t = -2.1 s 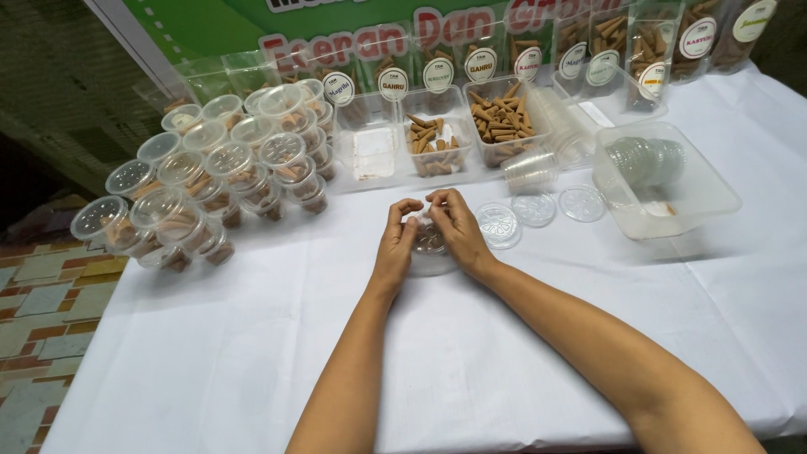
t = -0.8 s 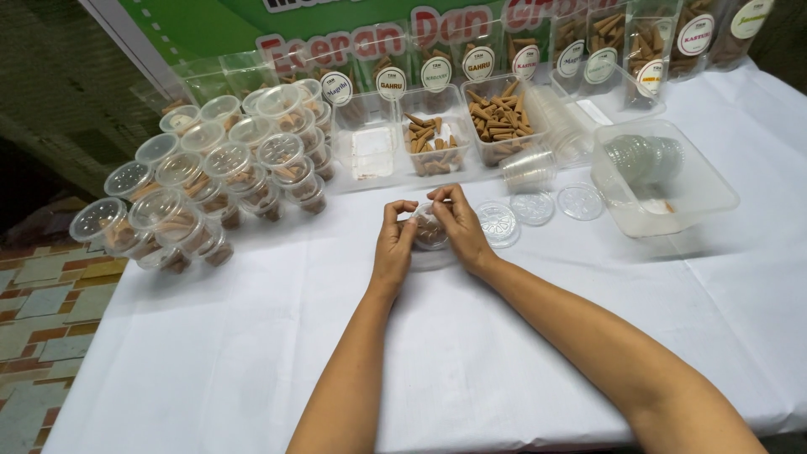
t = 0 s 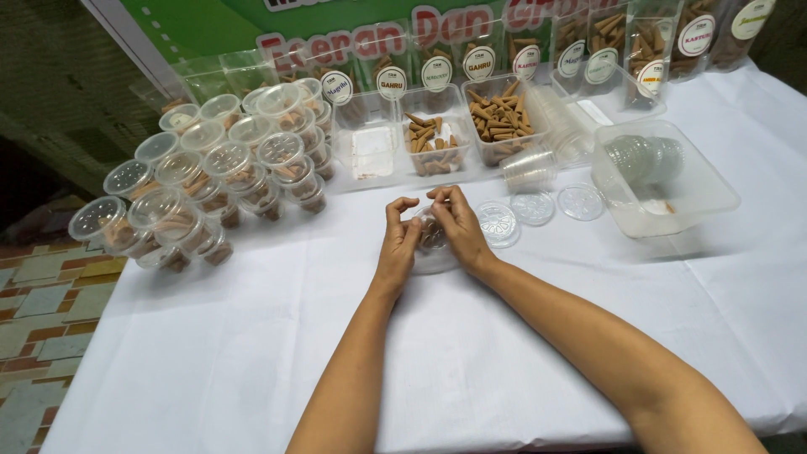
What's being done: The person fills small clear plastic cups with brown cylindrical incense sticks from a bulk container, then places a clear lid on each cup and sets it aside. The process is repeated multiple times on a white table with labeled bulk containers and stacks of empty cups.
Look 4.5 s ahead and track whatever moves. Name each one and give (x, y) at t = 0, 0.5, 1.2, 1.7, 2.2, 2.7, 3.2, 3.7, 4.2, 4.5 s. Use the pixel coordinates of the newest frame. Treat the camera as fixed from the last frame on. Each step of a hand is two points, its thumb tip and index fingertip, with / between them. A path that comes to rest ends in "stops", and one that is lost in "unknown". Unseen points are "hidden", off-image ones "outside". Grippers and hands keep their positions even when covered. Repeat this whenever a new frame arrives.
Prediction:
left hand: (415, 219)/(417, 204) (413, 219)/(414, 207) (417, 221)/(415, 211) (421, 223)/(416, 209) (420, 221)/(418, 210) (421, 221)/(419, 207) (421, 219)/(417, 209) (428, 222)/(422, 207) (430, 226)/(418, 201) (412, 216)/(422, 208)
right hand: (434, 203)/(434, 207) (432, 206)/(433, 208) (442, 198)/(442, 201) (443, 198)/(441, 199) (442, 198)/(441, 199) (444, 197)/(441, 200) (446, 194)/(447, 196) (440, 198)/(437, 201) (448, 192)/(444, 195) (433, 204)/(434, 203)

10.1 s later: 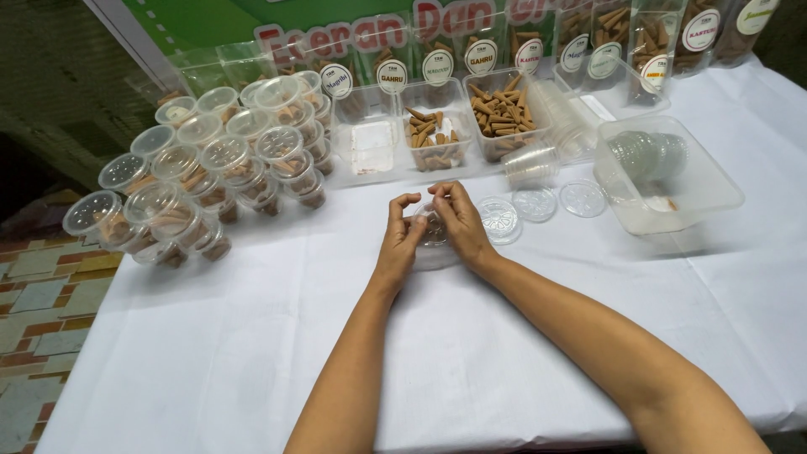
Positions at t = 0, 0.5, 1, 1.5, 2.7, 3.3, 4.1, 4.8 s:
lidded clear cup of incense cones: (432, 228) (428, 224) (427, 225) (430, 226) (431, 230) (433, 227) (431, 228) (418, 222)
left hand: (422, 217)/(419, 201) (408, 210)/(420, 197) (410, 211)/(416, 200) (415, 216)/(421, 201) (422, 217)/(428, 206) (424, 218)/(421, 201) (418, 215)/(419, 210) (393, 208)/(399, 205)
right hand: (438, 197)/(436, 201) (436, 198)/(437, 197) (437, 199)/(435, 199) (438, 197)/(437, 198) (435, 199)/(431, 203) (438, 197)/(433, 201) (436, 199)/(435, 202) (406, 240)/(409, 198)

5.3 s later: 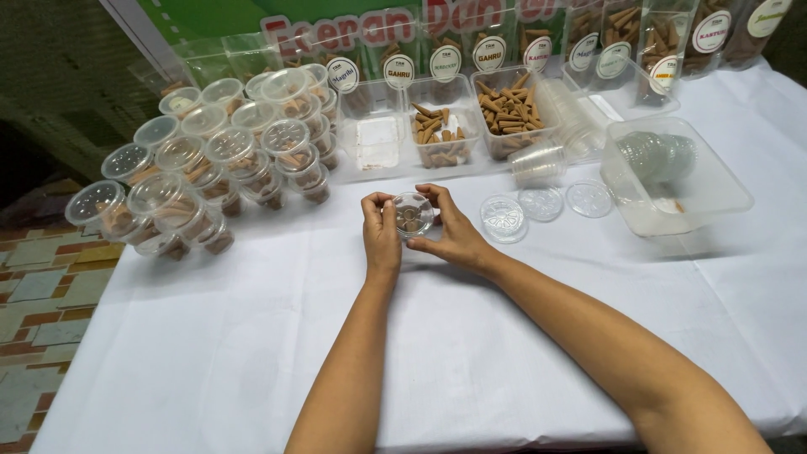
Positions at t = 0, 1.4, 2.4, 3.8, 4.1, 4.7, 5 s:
lidded clear cup of incense cones: (411, 216) (258, 239) (249, 233) (266, 229) stops
short stack of empty clear cups: (538, 164) (538, 164) (538, 164) (537, 168) (530, 161) (521, 159) (539, 160)
small clear plastic cup: hidden hidden hidden hidden hidden (478, 183) (442, 192)
left hand: (386, 204)/(388, 200) (252, 245)/(235, 243) (241, 245)/(228, 250) (475, 194)/(471, 178) (493, 188)/(487, 158) (480, 195)/(470, 154) (462, 194)/(429, 170)
right hand: (404, 243)/(417, 189) (274, 245)/(278, 215) (271, 239)/(272, 215) (548, 150)/(563, 132) (536, 153)/(541, 131) (525, 154)/(527, 135) (544, 155)/(545, 139)

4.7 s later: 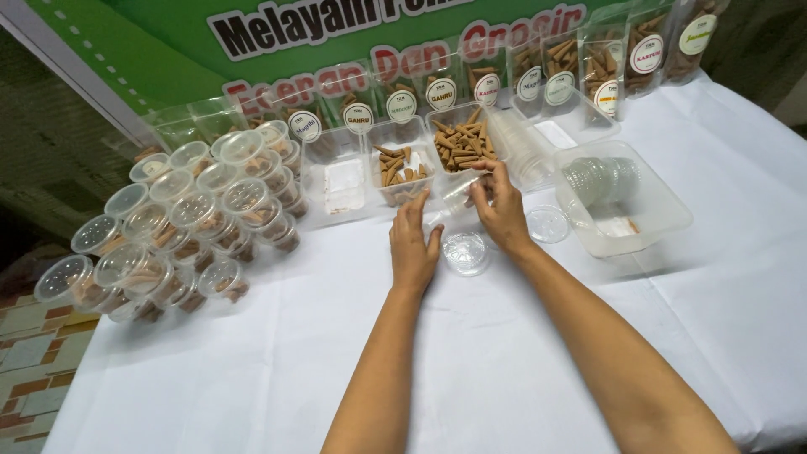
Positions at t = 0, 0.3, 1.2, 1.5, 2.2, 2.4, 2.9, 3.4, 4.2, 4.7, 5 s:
short stack of empty clear cups: (463, 194) (481, 193) (492, 202) stops
small clear plastic cup: (435, 216) (403, 226) (406, 221) (405, 220) (404, 216) (405, 218) (403, 222) stops
small bunch of brown incense cones: hidden hidden hidden hidden (394, 190) (392, 187) (395, 196) (396, 217) (397, 217) (401, 233) (403, 236)
left hand: (439, 227)/(423, 190) (423, 227)/(388, 207) (425, 229)/(390, 206) (424, 223)/(392, 204) (424, 228)/(390, 204) (424, 227)/(390, 204) (428, 231)/(392, 205) (428, 237)/(393, 207) (426, 242)/(397, 209) stops
right hand: (473, 185)/(473, 168) (492, 184)/(491, 170) (397, 174)/(404, 177) (379, 181)/(396, 191) (387, 194)/(397, 195) (397, 192)/(397, 192) (391, 198)/(391, 197) (400, 229)/(397, 216) (406, 224)/(398, 216) (392, 172)/(397, 177) (382, 187)/(403, 204)

